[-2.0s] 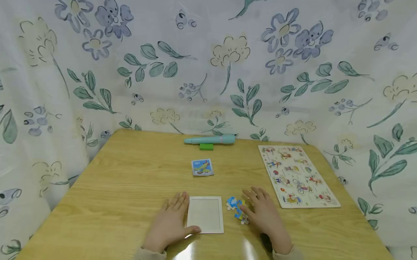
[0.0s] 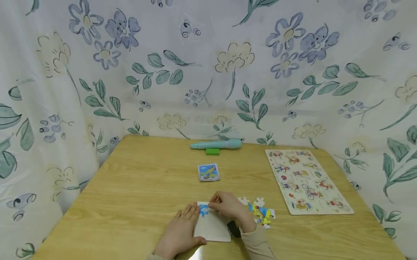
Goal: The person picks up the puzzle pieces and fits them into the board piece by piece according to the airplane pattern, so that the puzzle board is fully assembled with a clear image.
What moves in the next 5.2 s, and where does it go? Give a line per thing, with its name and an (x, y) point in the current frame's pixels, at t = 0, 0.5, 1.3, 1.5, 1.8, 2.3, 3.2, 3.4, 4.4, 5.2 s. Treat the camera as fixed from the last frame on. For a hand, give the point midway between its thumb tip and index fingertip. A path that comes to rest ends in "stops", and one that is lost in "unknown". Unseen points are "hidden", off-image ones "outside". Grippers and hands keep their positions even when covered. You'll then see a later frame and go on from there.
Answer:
blue sky edge puzzle piece: (244, 201) (243, 200) (240, 201) (241, 204) (241, 204) (242, 199) (210, 208) stops
red airplane tail puzzle piece: (259, 202) (259, 202) (259, 202) (259, 202) (259, 202) (259, 202) (259, 202) (259, 202) hidden (251, 204)
right hand: (205, 205) (241, 202) (236, 203) (236, 201) (236, 205) (235, 200) (208, 211) (206, 213) (240, 196) (247, 205)

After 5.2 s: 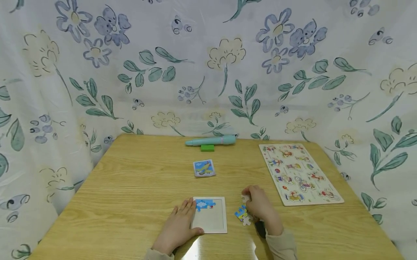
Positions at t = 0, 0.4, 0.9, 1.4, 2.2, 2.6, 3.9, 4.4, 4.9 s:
red airplane tail puzzle piece: (246, 198) (241, 199) (236, 198) (233, 196) (218, 206) (217, 205) (221, 207) stops
blue and yellow airplane nose puzzle piece: (240, 214) (240, 214) (240, 214) (240, 214) hidden hidden (239, 210) (238, 206) (218, 211)
right hand: (242, 199) (238, 198) (232, 201) (228, 196) (213, 202) (213, 202) (233, 209) (232, 205) (215, 209)

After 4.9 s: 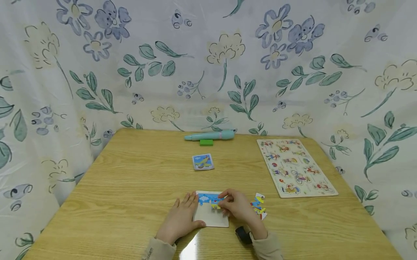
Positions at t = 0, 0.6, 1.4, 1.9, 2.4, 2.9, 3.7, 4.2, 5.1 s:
blue and yellow airplane nose puzzle piece: (217, 204) (203, 208) stops
white corner puzzle piece with red spot: (239, 209) (239, 209) (239, 209) (239, 209) (239, 209) (236, 209) (236, 199) (233, 197) (208, 212)
right hand: (214, 202) (201, 205) (201, 207) (216, 202) (233, 198) (232, 207) (230, 201) (227, 196) (203, 210)

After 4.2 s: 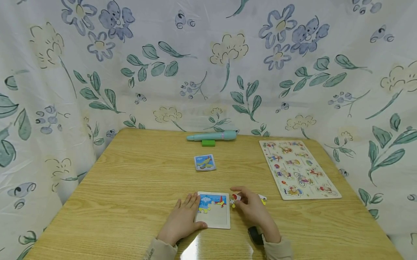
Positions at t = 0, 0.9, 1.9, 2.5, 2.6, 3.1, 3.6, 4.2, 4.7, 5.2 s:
white corner puzzle piece with red spot: (235, 199) (209, 212) (205, 217) stops
right hand: (229, 197) (204, 211) (198, 216) (199, 216) (199, 216) (201, 208) (247, 190) (255, 199) stops

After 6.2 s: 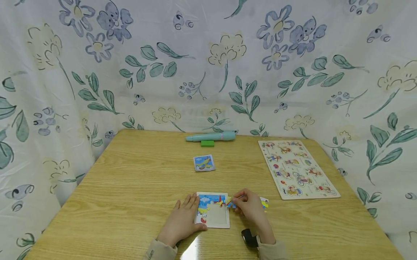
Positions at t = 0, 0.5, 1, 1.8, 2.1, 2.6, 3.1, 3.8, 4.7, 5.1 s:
blue and yellow rear fuselage puzzle piece: (230, 203) (219, 208) stops
yellow airplane body center puzzle piece: (246, 204) (246, 204) (246, 204) (242, 197) (240, 198) (241, 200) (242, 197) (228, 196) (212, 210) (211, 210)
right hand: (229, 199) (217, 206) (218, 203) (239, 195) (238, 197) (238, 201) (237, 196) (227, 197) (213, 209) (213, 209)

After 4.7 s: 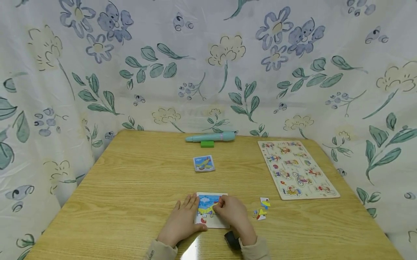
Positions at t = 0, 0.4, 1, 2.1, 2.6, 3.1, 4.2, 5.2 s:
red-tipped yellow wing puzzle piece: (260, 214) (260, 214) (260, 214) (256, 212) (252, 209) (252, 211) (231, 208) (210, 218)
right hand: (213, 209) (213, 210) (213, 207) (253, 204) (247, 209) (248, 212) (228, 205) (207, 214)

